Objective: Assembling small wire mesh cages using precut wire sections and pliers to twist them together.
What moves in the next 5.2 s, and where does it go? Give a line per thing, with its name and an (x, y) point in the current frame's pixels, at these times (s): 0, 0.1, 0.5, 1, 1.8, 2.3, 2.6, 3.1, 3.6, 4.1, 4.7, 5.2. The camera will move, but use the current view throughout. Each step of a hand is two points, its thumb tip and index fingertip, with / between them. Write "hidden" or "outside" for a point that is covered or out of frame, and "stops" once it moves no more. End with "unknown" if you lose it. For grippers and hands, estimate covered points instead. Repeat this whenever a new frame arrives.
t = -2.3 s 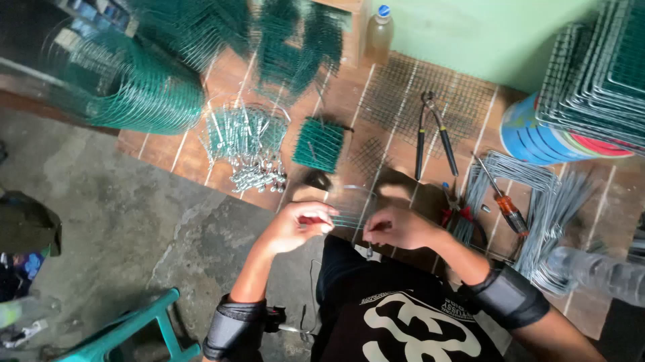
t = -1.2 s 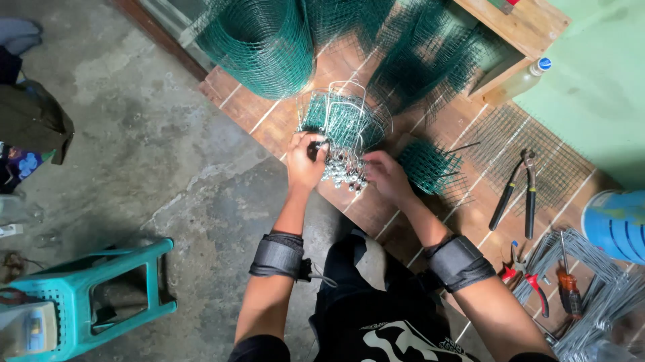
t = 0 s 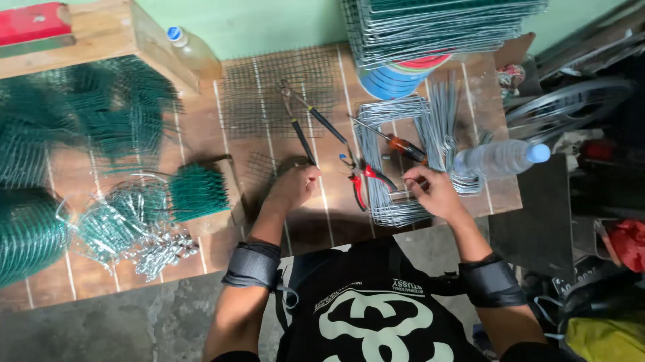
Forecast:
bent silver wire frame: hidden hidden hidden hidden hidden hidden hidden (495, 202) (541, 216) (531, 211) (354, 115) (271, 99)
left hand: (311, 182)/(319, 176) (335, 167)/(342, 162) (458, 151)/(462, 149) (473, 179)/(484, 178) (470, 195)/(471, 195) (469, 198)/(474, 193) (471, 199)/(472, 195) (485, 202)/(488, 193) (510, 203)/(528, 201) (503, 203)/(522, 193) (334, 137)/(340, 121) (252, 136)/(254, 126)
right hand: (410, 183)/(408, 177) (439, 187)/(436, 181) (500, 201)/(502, 186) (492, 191)/(494, 182) (483, 206)/(490, 194) (484, 205)/(494, 195) (482, 205)/(491, 202) (497, 210)/(505, 208) (546, 221)/(570, 226) (541, 208)/(551, 212) (375, 145)/(381, 146) (297, 133)/(295, 129)

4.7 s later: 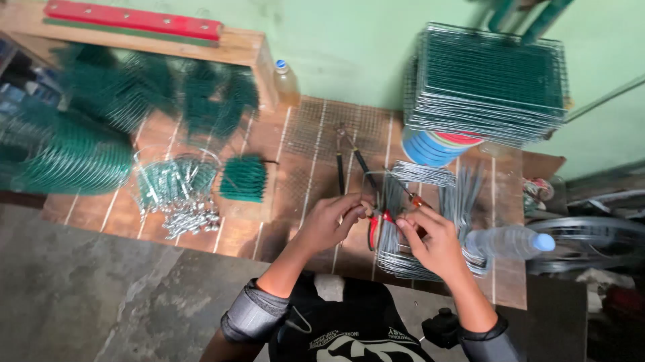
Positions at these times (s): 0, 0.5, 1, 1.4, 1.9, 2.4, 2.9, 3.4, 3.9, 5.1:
bent silver wire frame: (383, 191) (307, 168) (290, 190) (310, 200) (324, 190) (339, 145) (366, 109) (365, 106) (355, 101) (364, 107)
small green mesh square: hidden hidden (265, 171) (263, 179) (244, 155) (297, 129) (362, 109) (362, 107) (353, 105) (364, 105)
left hand: (362, 211)/(369, 196) (284, 200)/(287, 191) (249, 186)/(252, 182) (253, 184)/(254, 179) (241, 166)/(240, 160) (292, 144)/(286, 144) (337, 130)/(333, 121) (335, 128)/(334, 114) (329, 129)/(328, 117) (337, 132)/(342, 113)
right hand: (402, 221)/(407, 223) (327, 200)/(325, 196) (313, 206)/(312, 200) (332, 200)/(331, 200) (349, 194)/(347, 196) (367, 162)/(365, 181) (389, 138)/(380, 149) (378, 143)/(374, 139) (373, 144)/(380, 137) (391, 150)/(388, 140)

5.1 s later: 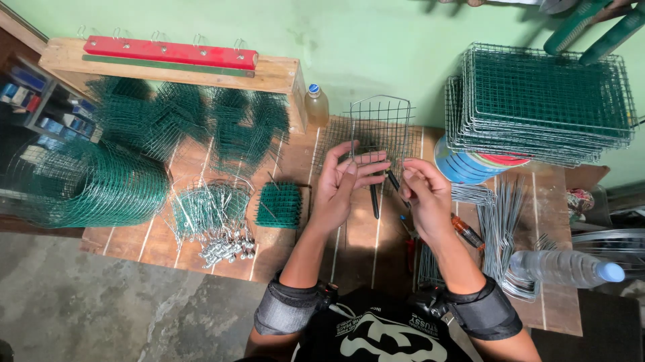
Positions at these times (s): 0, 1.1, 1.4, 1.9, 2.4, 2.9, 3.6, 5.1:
bent silver wire frame: (379, 133) (378, 133) (380, 134) (382, 135) (382, 137) (387, 139) (396, 144) (401, 146)
small green mesh square: (379, 131) (378, 131) (380, 133) (381, 135) (381, 138) (386, 140) (388, 146) (398, 149)
left hand: (354, 162)/(358, 142) (351, 163)/(357, 140) (351, 164)/(357, 141) (354, 167)/(360, 142) (358, 170)/(364, 144) (361, 169)/(367, 144) (365, 174)/(373, 148) (372, 178)/(380, 150)
right hand: (407, 174)/(404, 164) (408, 178)/(405, 163) (408, 179)/(408, 160) (406, 181)/(408, 162) (407, 182)/(408, 164) (420, 178)/(411, 176) (419, 189)/(419, 182) (424, 179)/(422, 185)

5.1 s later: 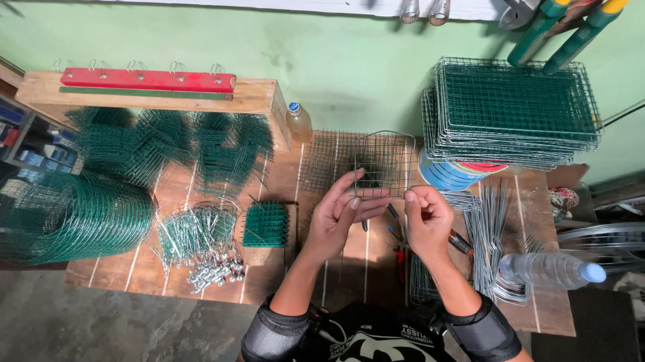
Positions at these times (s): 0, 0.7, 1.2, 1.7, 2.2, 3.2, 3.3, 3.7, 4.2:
bent silver wire frame: (383, 164) (392, 162) (391, 161) (395, 161) (390, 162) (387, 162) (388, 162) (388, 165) (390, 181)
small green mesh square: (380, 167) (386, 165) (384, 164) (384, 164) (383, 164) (382, 164) (382, 164) (380, 165) (381, 189)
left hand: (356, 198)/(362, 170) (354, 196)/(359, 188) (355, 193)/(354, 187) (354, 196)/(355, 189) (351, 194)/(358, 190) (355, 185)/(353, 184) (355, 184)/(352, 183) (354, 182)/(351, 184) (357, 190)/(352, 194)
right hand: (409, 194)/(407, 200) (415, 197)/(414, 200) (411, 199)/(410, 201) (416, 197)/(415, 200) (412, 200)/(412, 203) (408, 196)/(408, 198) (407, 196)/(409, 198) (396, 204)/(402, 203) (428, 190)/(429, 184)

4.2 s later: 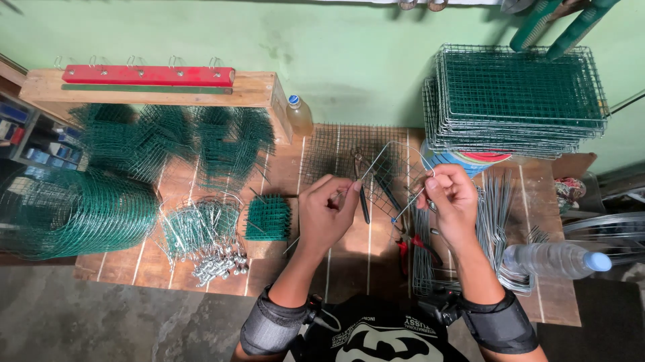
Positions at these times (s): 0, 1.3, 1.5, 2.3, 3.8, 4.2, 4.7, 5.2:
bent silver wire frame: (391, 173) (375, 177) (374, 178) (374, 181) (372, 176) (372, 179) stops
small green mesh square: (381, 181) (367, 192) (364, 193) (362, 196) (359, 193) (361, 198) stops
left hand: (357, 183)/(352, 187) (378, 214)/(379, 188) (375, 214)/(375, 195) (376, 213)/(377, 199) (382, 218)/(380, 202) (382, 219)/(379, 207) (385, 220)/(382, 206) (389, 217)/(384, 205)
right hand: (430, 182)/(431, 176) (411, 204)/(418, 201) (407, 206)/(409, 202) (406, 201)/(408, 203) (410, 216)/(407, 202) (410, 209)/(407, 206) (411, 223)/(411, 212) (412, 214)/(415, 208)

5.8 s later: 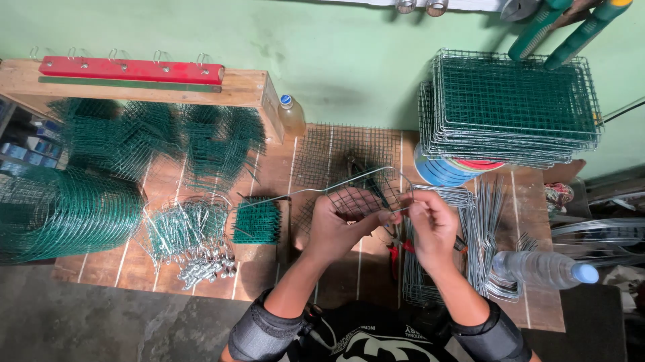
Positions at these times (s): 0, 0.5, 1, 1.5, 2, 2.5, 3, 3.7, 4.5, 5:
bent silver wire frame: (371, 182) (369, 188) (369, 200) (365, 205) (361, 211) (361, 218) (381, 227) (380, 225) (366, 210) (341, 142)
small green mesh square: (359, 199) (359, 201) (365, 210) (364, 221) (361, 227) (364, 231) (380, 240) (383, 237) (363, 221) (346, 149)
left hand: (385, 215)/(380, 205) (380, 221)/(377, 211) (381, 228)/(381, 213) (366, 200)/(374, 201) (368, 209)/(376, 207) (373, 216)/(381, 212) (389, 220)/(395, 221) (382, 214)/(393, 211) (352, 254)/(364, 215) (338, 195)/(330, 152)
right hand: (413, 204)/(405, 197) (403, 201)/(403, 182) (402, 192)/(400, 186) (397, 200)/(392, 192) (403, 206)/(397, 207) (398, 217)/(395, 211) (420, 214)/(420, 205) (412, 211)/(416, 209) (409, 181)/(410, 179) (390, 269)/(400, 248)

